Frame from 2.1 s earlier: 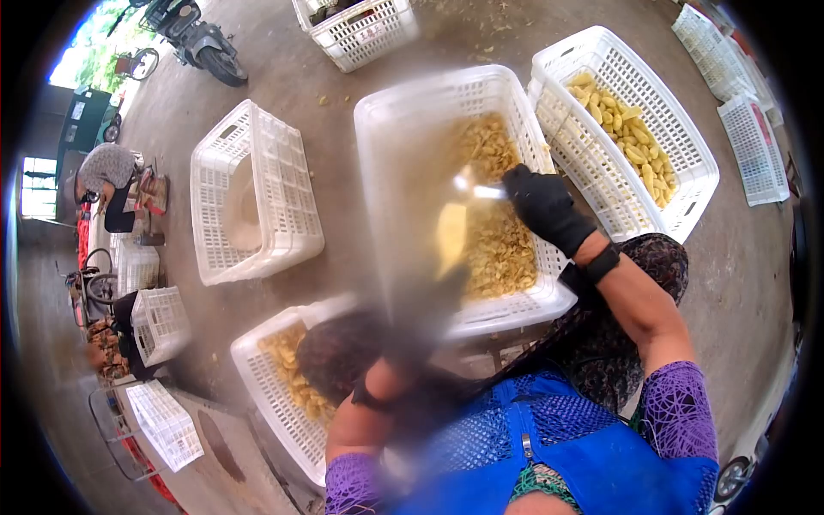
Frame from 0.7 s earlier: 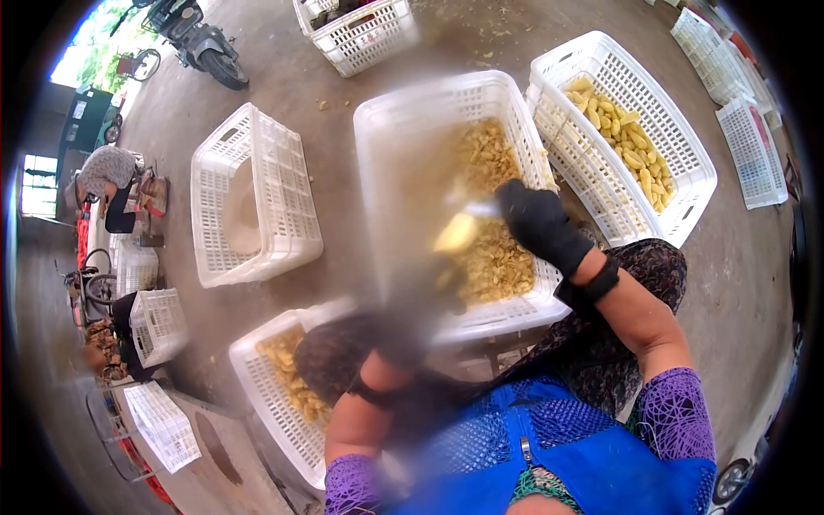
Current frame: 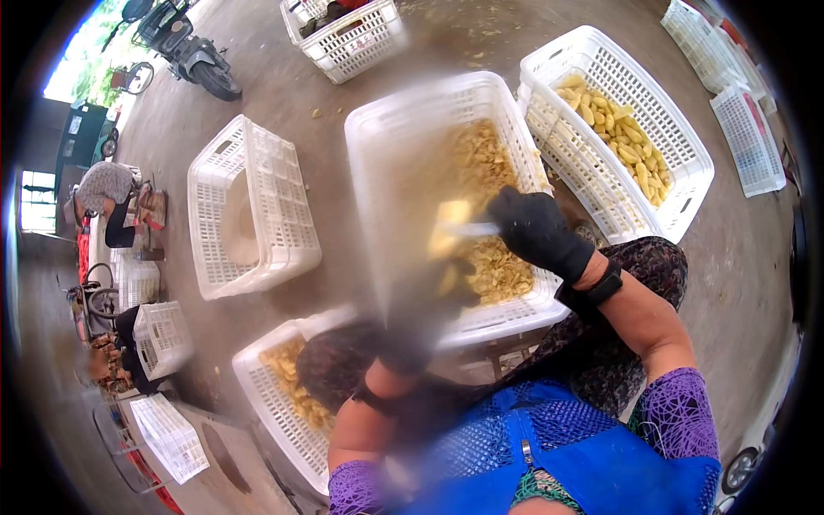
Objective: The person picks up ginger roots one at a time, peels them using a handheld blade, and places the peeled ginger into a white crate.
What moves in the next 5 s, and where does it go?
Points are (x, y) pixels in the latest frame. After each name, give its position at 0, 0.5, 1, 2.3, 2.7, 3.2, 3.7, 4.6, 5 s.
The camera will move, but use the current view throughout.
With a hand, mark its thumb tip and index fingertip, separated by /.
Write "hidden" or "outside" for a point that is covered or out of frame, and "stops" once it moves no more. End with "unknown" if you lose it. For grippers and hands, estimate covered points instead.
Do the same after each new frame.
curved peeling knife: (474, 229) (487, 195) (472, 230) (475, 219) (471, 248) (473, 233) (504, 185) (523, 150) (532, 132)
round metal scraper: hidden hidden hidden hidden hidden hidden (494, 213) (500, 167) (501, 165)
yellow ginger root: (448, 229) (436, 240) (453, 242) (446, 238) (439, 229) (446, 234) (443, 232) (464, 231) (464, 223)
left hand: (463, 291)/(463, 265) (438, 272)/(446, 266) (450, 271)/(457, 262) (443, 271)/(440, 249) (434, 264)/(446, 257) (441, 266)/(452, 256) (435, 274)/(446, 272) (457, 276)/(460, 263) (462, 274)/(471, 257)
right hand: (497, 217)/(500, 214) (502, 199)/(512, 197) (501, 218)/(500, 213) (501, 210)/(502, 206) (480, 245)/(488, 235) (491, 221)/(492, 218) (493, 210)/(492, 203) (488, 180)/(491, 167) (503, 189)/(490, 162)

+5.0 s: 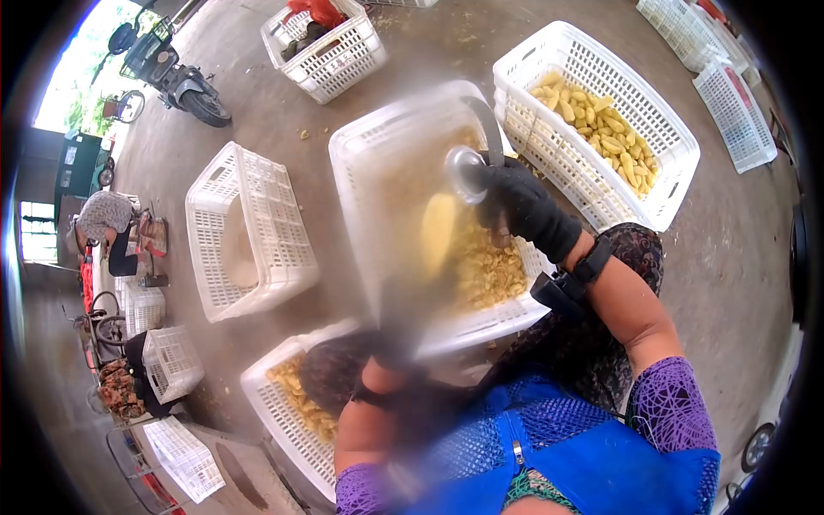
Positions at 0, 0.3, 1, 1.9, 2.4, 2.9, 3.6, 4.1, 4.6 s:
curved peeling knife: (493, 139) (492, 149) (473, 186) (482, 154) (450, 236) (460, 204) (477, 167) (504, 136) (507, 127)
round metal scraper: (466, 174) (467, 162) (449, 207) (462, 195) hidden hidden (461, 206) (468, 169) (477, 172)
yellow ginger root: (438, 232) (437, 234) (442, 250) (447, 239) (418, 227) (427, 250) (447, 248) (429, 235) (430, 220)
left hand: (439, 280)/(447, 263) (436, 278)/(446, 261) (443, 277)/(446, 264) (445, 269)/(440, 253) (418, 252)/(412, 251) (425, 272)/(416, 265) (448, 283)/(445, 265) (462, 264)/(467, 250) (454, 258)/(455, 243)
right hand: (471, 197)/(455, 173) (467, 170)/(466, 160) (449, 213)/(445, 194) (462, 216)/(453, 196) (479, 223)/(474, 219) (484, 203)/(487, 200) (461, 203)/(453, 197) (463, 174)/(461, 174) (470, 190)/(474, 187)

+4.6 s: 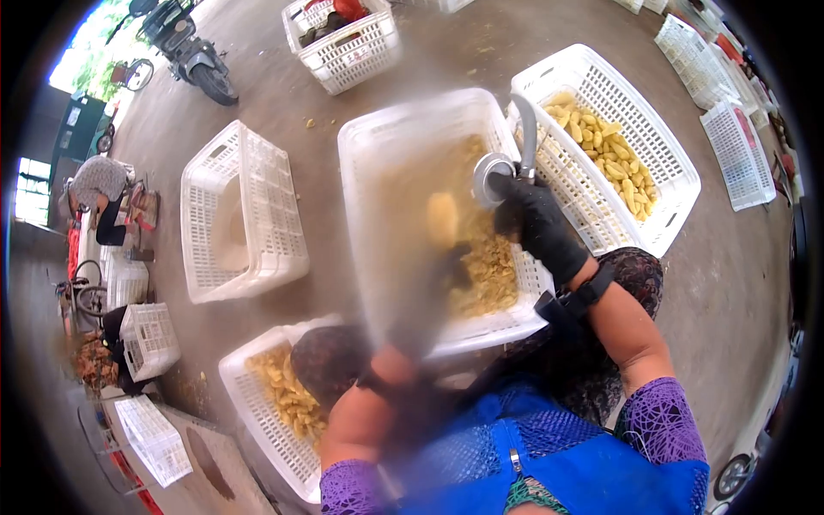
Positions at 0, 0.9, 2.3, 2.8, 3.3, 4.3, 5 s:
curved peeling knife: (529, 139) (476, 196) (450, 245) (474, 204) (459, 236) (465, 259) (478, 232)
yellow ginger root: (443, 221) (428, 235) (436, 233) (427, 241) (431, 238) (443, 251) (429, 255)
left hand: (463, 262)/(465, 247) (429, 281)/(429, 270) (440, 275)/(442, 256) (433, 284)/(430, 265) (443, 284)/(437, 262) (449, 276)/(439, 270) (439, 275)/(432, 251)
right hand: (486, 196)/(489, 194) (502, 196)/(501, 191) (482, 235)/(479, 234) (504, 205)/(504, 204) (486, 229)/(484, 227) (487, 247)/(480, 244) (477, 238)/(485, 230)

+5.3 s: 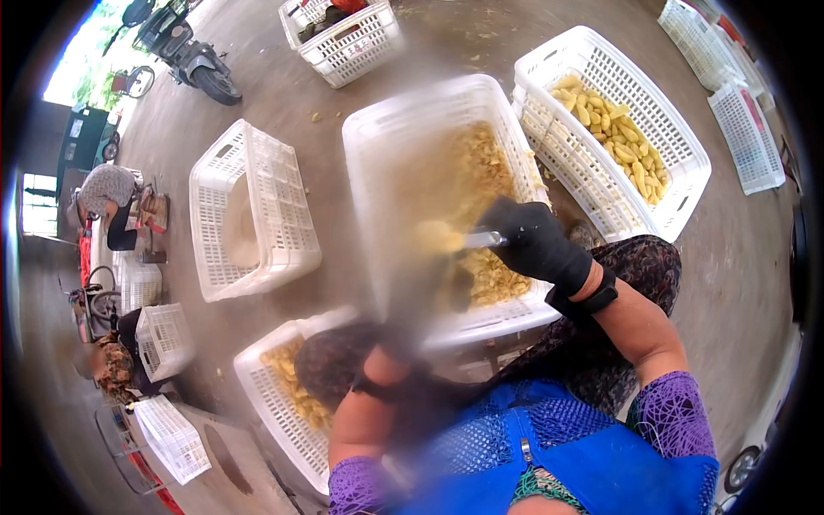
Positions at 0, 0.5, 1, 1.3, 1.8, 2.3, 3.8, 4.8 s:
curved peeling knife: (478, 239) (473, 239) (497, 206) (498, 174) (503, 178) (514, 154) (466, 224) (468, 231)
round metal scraper: hidden hidden (485, 216) (479, 218) (483, 215) (485, 188) hidden hidden
yellow ginger root: (438, 238) (434, 237) (420, 233) (395, 224) (421, 218) (463, 243) (438, 223) (427, 219)
left hand: (451, 276)/(455, 250) (441, 258)/(452, 246) (435, 270)/(433, 247) (393, 243)/(402, 223) (436, 248)/(432, 221) (453, 278)/(451, 250) (436, 259)/(433, 239) (433, 268)/(439, 247)
right hand: (487, 231)/(488, 228) (488, 229)/(489, 225) (488, 211)/(495, 202) (478, 235)/(477, 225) (480, 218)/(476, 214) (489, 190)/(486, 191) (490, 218)/(489, 212) (468, 244)/(477, 232)

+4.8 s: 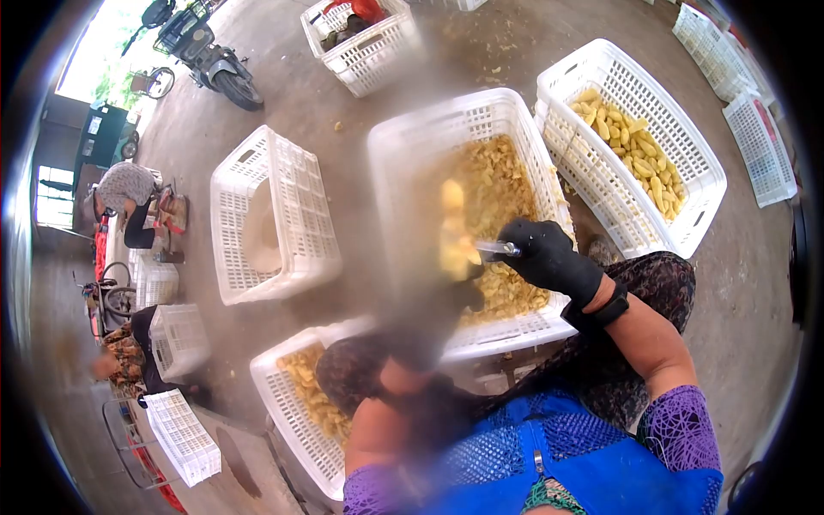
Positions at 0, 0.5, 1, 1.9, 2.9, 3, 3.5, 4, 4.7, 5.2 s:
curved peeling knife: (493, 247) (488, 255) (493, 251) (489, 253) (531, 184) (547, 170) (543, 151) (549, 140) (522, 197) (591, 147)
round metal scraper: hidden hidden hidden hidden (509, 227) (517, 221) (518, 196) (522, 186) (502, 235) (557, 173)
yellow ginger root: (455, 234) (456, 238) (469, 246) (458, 241) (452, 252) (457, 251) (457, 252) (464, 252) hidden hidden
left hand: (459, 283)/(465, 262) (466, 288)/(467, 267) (458, 287)/(468, 268) (446, 285)/(445, 264) (452, 272)/(443, 244) (450, 269)/(443, 241) (454, 272)/(447, 251) (468, 278)/(464, 249) (489, 271)/(484, 242) (462, 260)/(462, 253)
right hand: (493, 260)/(502, 248) (501, 253)/(500, 248) (510, 242)/(507, 240) (492, 263)/(504, 253) (510, 219)/(506, 218) (509, 230)/(510, 203) (518, 199)/(521, 186) (515, 186)/(521, 178) (508, 226)/(501, 233) (563, 196)/(551, 188)

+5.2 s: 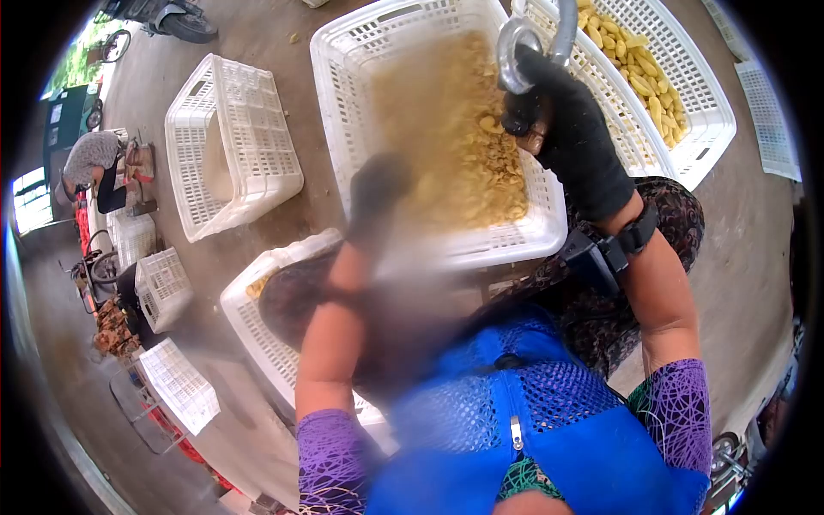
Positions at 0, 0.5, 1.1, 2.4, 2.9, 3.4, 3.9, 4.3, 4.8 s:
curved peeling knife: (566, 26) (657, 68) (640, 66) (603, 106) (613, 108) (653, 123) (645, 111) (646, 113) (644, 103)
round metal scraper: (519, 54) (623, 90) (626, 107) (561, 138) (578, 163) (619, 128) (608, 130) (627, 154) (626, 148)
yellow ginger root: hidden hidden hidden (533, 145) (471, 141) (606, 50) hidden hidden hidden
left hand: (408, 163)/(410, 155) (424, 182)/(414, 183) (427, 176)/(421, 155) (547, 177)/(550, 136) (485, 174)/(483, 155) (589, 70)/(572, 35) (456, 121)/(457, 113) (485, 124)/(484, 120) (495, 134)/(489, 113)
right hand: (526, 82)/(511, 74) (636, 96)/(616, 94) (631, 108)/(607, 101) (562, 162)/(559, 134) (582, 164)/(574, 161) (620, 137)/(602, 144) (618, 131)/(607, 139) (631, 153)/(612, 145) (635, 150)/(619, 139)

